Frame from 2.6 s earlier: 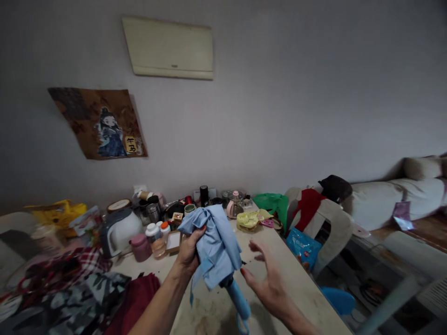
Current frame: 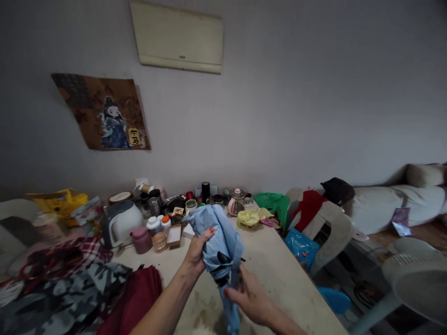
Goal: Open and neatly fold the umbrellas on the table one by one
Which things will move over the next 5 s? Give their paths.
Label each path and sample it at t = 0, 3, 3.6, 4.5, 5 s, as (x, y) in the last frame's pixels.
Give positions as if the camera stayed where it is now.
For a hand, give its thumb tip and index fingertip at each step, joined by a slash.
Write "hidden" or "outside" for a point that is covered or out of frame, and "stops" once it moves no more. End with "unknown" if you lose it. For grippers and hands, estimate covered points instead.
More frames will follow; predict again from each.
light blue folding umbrella: (222, 255) (248, 261) (254, 256) (250, 254) (252, 245)
left hand: (215, 230)/(214, 226) (263, 273)/(262, 271) (268, 281)/(266, 271) (260, 279)/(251, 259) (252, 281)/(250, 276)
right hand: (231, 284)/(229, 270) (237, 233)/(245, 202) (246, 223)/(257, 201) (251, 223)/(262, 215) (251, 227)/(260, 220)

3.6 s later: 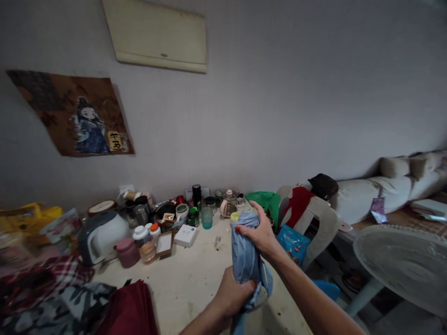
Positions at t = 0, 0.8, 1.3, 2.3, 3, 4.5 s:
light blue folding umbrella: (247, 261) (243, 258) (245, 248) (245, 259) (241, 259) (244, 272)
left hand: (261, 285)/(259, 274) (253, 283)/(244, 262) (246, 286)/(243, 280) (241, 289)/(247, 272) (254, 288)/(246, 261) (247, 302)/(256, 292)
right hand: (237, 227)/(248, 202) (242, 226)/(254, 216) (243, 230)/(252, 221) (241, 241)/(241, 242) (232, 249)/(236, 239) (237, 253)/(225, 256)

